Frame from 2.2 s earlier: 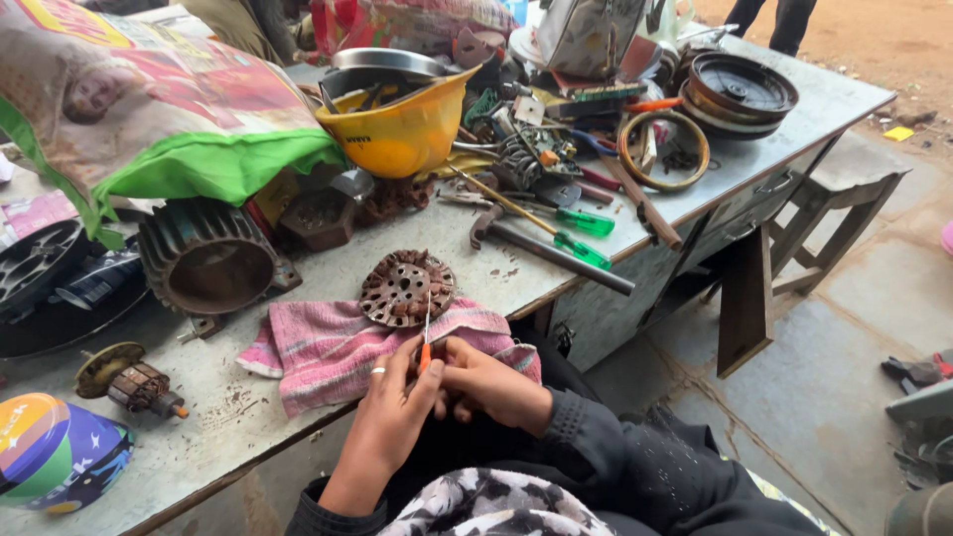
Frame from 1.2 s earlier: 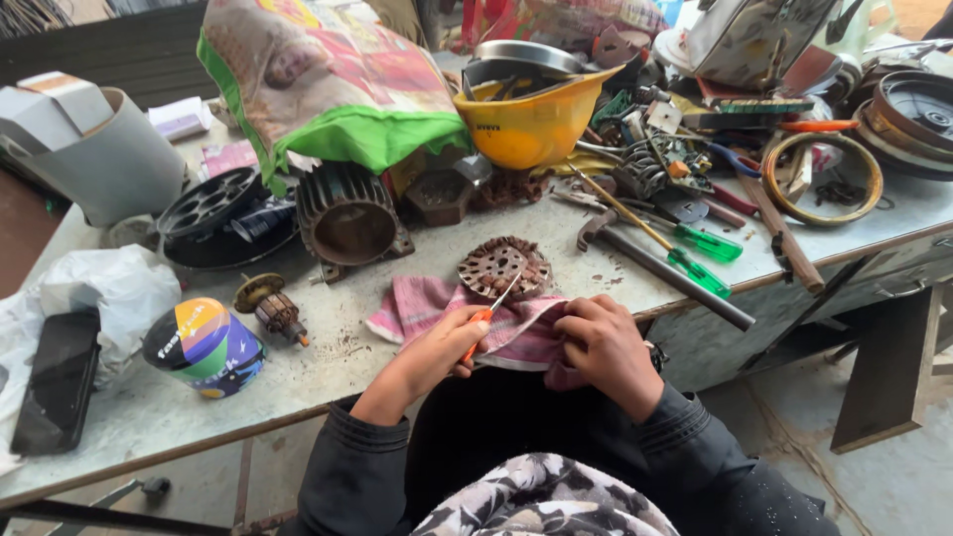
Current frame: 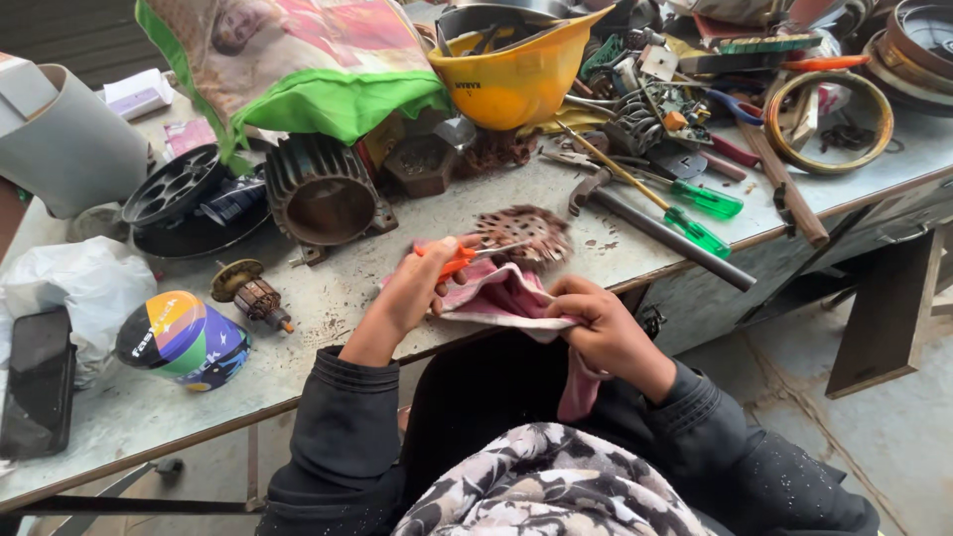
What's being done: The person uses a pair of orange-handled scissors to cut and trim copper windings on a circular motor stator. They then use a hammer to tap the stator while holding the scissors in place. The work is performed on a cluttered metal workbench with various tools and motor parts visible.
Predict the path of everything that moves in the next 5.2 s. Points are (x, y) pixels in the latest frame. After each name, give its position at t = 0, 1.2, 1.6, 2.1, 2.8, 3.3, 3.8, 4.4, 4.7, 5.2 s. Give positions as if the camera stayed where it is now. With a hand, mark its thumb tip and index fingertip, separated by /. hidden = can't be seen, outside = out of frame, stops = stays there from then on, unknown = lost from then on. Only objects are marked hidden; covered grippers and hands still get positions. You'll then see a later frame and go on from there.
orange-handled scissors: (466, 256) (485, 298) (462, 354) (465, 357) (476, 360) (493, 359) (500, 356) (483, 345) (474, 332) (474, 339)
round motor stator with copper windings: (521, 238) (533, 253) (504, 276) stops
pink striped cloth: (509, 302) (486, 332) stops
left hand: (448, 243)/(479, 243) (458, 289)/(485, 312) (434, 348)/(464, 333) (431, 353)/(481, 355) (472, 359)/(490, 349) (490, 376)/(500, 350) (535, 404)/(501, 348) (430, 383)/(475, 349) (429, 361)/(472, 337) (451, 366)/(471, 343)
right hand: (569, 331)/(547, 320) (547, 307)/(558, 237) (530, 328)/(523, 257) (531, 333)/(521, 263) (503, 284)/(495, 260) (510, 271)/(497, 256) stops

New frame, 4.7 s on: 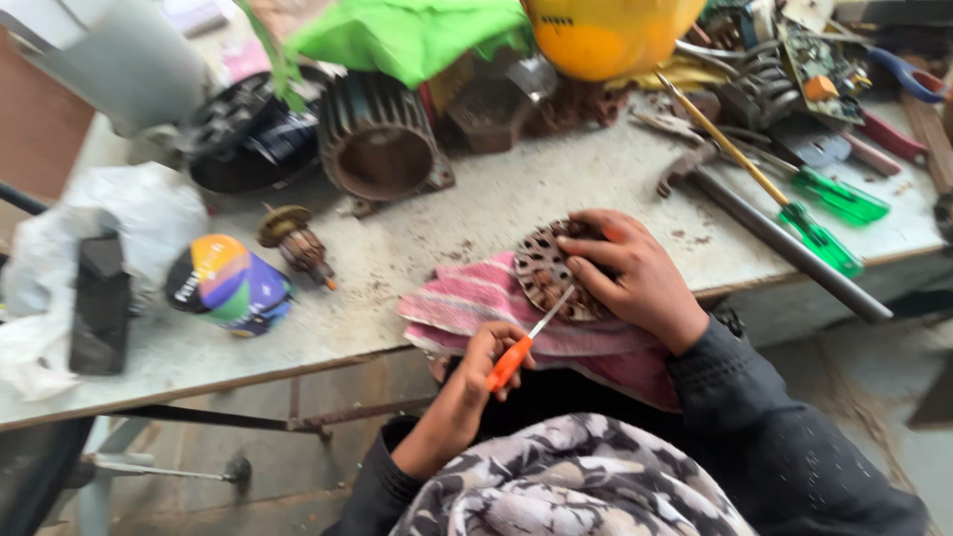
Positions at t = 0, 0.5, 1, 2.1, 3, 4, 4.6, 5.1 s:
orange-handled scissors: (527, 338) (524, 339) (526, 336) (507, 340) (529, 344) (542, 336) (560, 336) (561, 336)
claw hammer: (756, 223) (756, 223) (756, 223) (756, 223) (749, 236) (690, 322) (660, 316) (659, 307)
round motor stator with copper windings: (566, 271) (568, 273) (571, 285) (628, 297) stops
left hand: (473, 372)/(523, 336) (496, 369)/(519, 340) (495, 360)/(523, 343) (470, 352)/(515, 334) (478, 355)/(530, 331) (523, 353)/(530, 334) (538, 343)/(542, 337) (534, 340)/(553, 344)
right hand: (576, 265)/(563, 244) (577, 267)/(566, 243) (580, 275)/(576, 231) (855, 375)/(880, 313) (789, 295)/(797, 236) (733, 422)/(735, 357) (731, 415)/(721, 355) (726, 409)/(718, 347)

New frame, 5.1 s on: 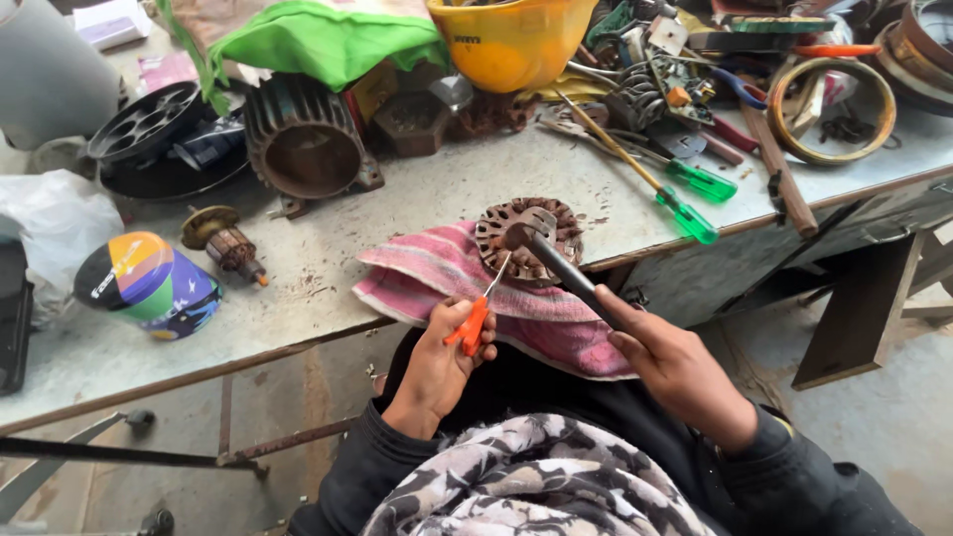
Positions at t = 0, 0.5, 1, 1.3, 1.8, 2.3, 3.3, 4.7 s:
claw hammer: (563, 268) (546, 287) (552, 280) (563, 276) (659, 268) (603, 277) (573, 277) (579, 279)
left hand: (459, 305)/(476, 310) (450, 315)/(479, 318) (468, 320)/(494, 330) (474, 314)/(495, 327) (477, 306)/(500, 322) (480, 308)/(502, 323) (485, 300)/(506, 318) (494, 307)/(515, 321)
right hand: (621, 346)/(609, 294) (607, 353)/(584, 302) (616, 353)/(596, 295) (616, 350)/(603, 294) (658, 346)/(676, 281) (623, 348)/(619, 294) (598, 340)/(599, 280) (620, 339)/(614, 287)

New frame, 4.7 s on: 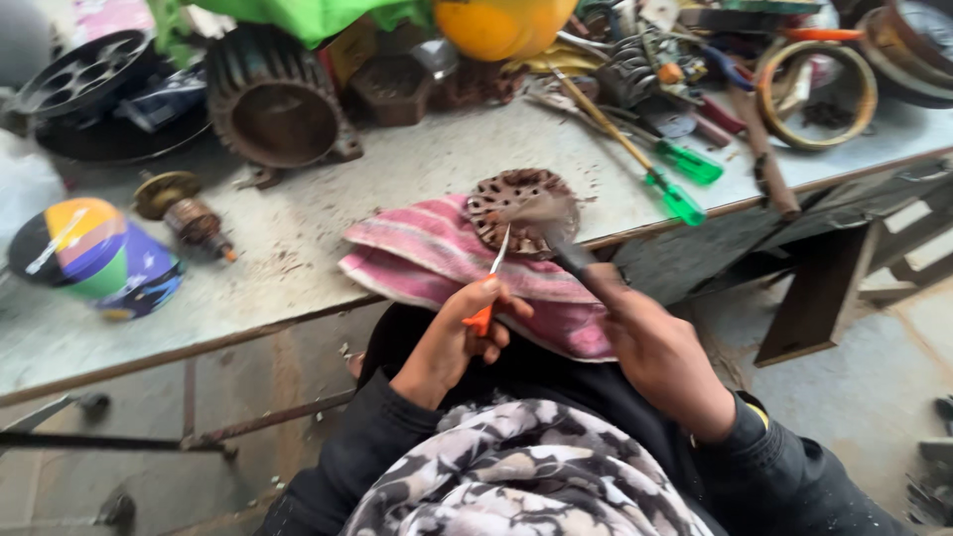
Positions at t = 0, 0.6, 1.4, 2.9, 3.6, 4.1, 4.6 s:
claw hammer: (573, 259) (575, 246) (709, 232) (644, 229) (755, 227) (774, 221) (808, 192)
left hand: (486, 286)/(506, 301) (492, 287)/(511, 301) (492, 291)/(518, 284) (509, 289)/(509, 310) (501, 290)/(505, 310) (509, 290)/(511, 309) (515, 292)/(514, 312)
right hand: (612, 319)/(610, 267) (618, 316)/(611, 260) (685, 304)/(729, 244) (667, 306)/(675, 253) (678, 309)/(716, 245) (648, 309)/(651, 263) (660, 310)/(661, 250)

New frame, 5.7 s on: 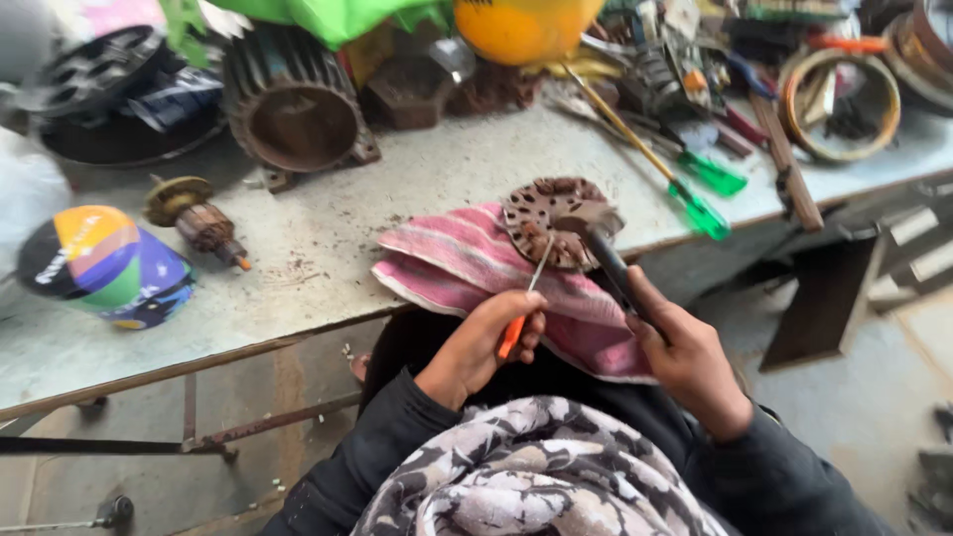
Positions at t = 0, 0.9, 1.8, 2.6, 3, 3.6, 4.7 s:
orange-handled scissors: (526, 301) (518, 287) (526, 278) (476, 283) (542, 304) (540, 337) (569, 313)
claw hammer: (608, 259) (632, 201) (616, 208) (645, 193) stops
round motor stator with copper windings: (558, 223) (558, 223) (558, 223) (516, 218) (523, 221) (523, 221) (519, 228)
left hand: (528, 296)/(542, 308) (499, 299)/(530, 279) (545, 312)/(540, 278) (491, 293)/(498, 277) (567, 371)/(539, 281) (545, 385)/(539, 299) (564, 225)/(551, 198)
right hand: (635, 322)/(634, 268) (661, 241)/(653, 204) (600, 295)/(605, 260) (631, 278)/(625, 254) (561, 319)/(539, 298) (547, 376)/(532, 301) (574, 356)/(564, 315)

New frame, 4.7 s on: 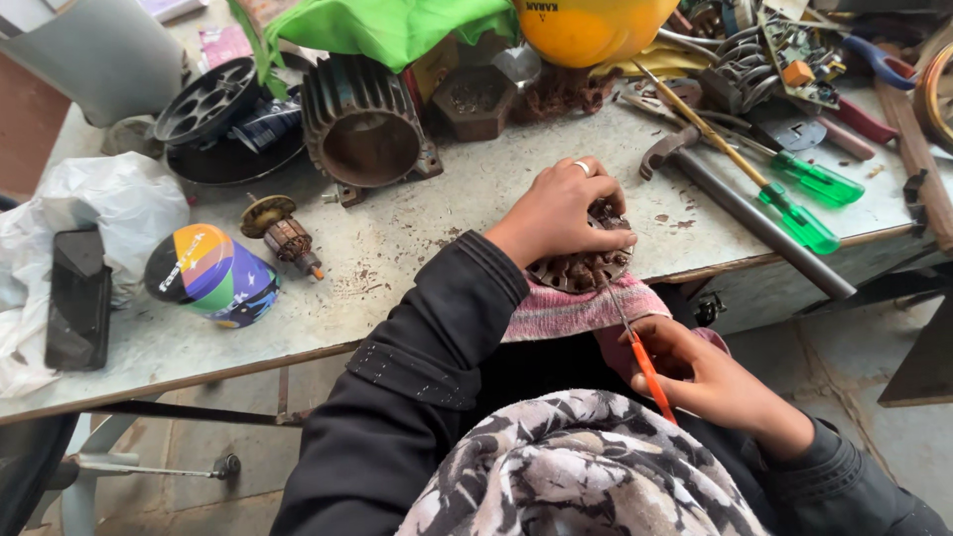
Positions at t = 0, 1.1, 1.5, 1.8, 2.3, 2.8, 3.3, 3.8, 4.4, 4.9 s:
orange-handled scissors: (633, 337) (705, 261) (690, 226) (656, 288) (653, 313) (642, 309) (642, 328) (647, 340) (643, 340) (622, 335)
round motor stator with copper windings: (578, 247) (572, 223) (572, 223) (572, 223) (572, 223) (573, 241) stops
left hand: (629, 244)/(617, 213) (699, 255)/(700, 242) (670, 222)/(683, 210) (649, 261)/(659, 256) (644, 239)/(663, 218) (627, 207)/(615, 191) (617, 211)/(602, 198) stops
right hand: (637, 384)/(628, 338) (686, 306)/(728, 236) (748, 286)/(763, 230) (683, 323)/(665, 287) (649, 351)/(637, 307) (645, 351)/(645, 293) (647, 369)/(634, 299) (651, 376)/(638, 313) (649, 374)/(647, 322) (626, 371)/(623, 317)

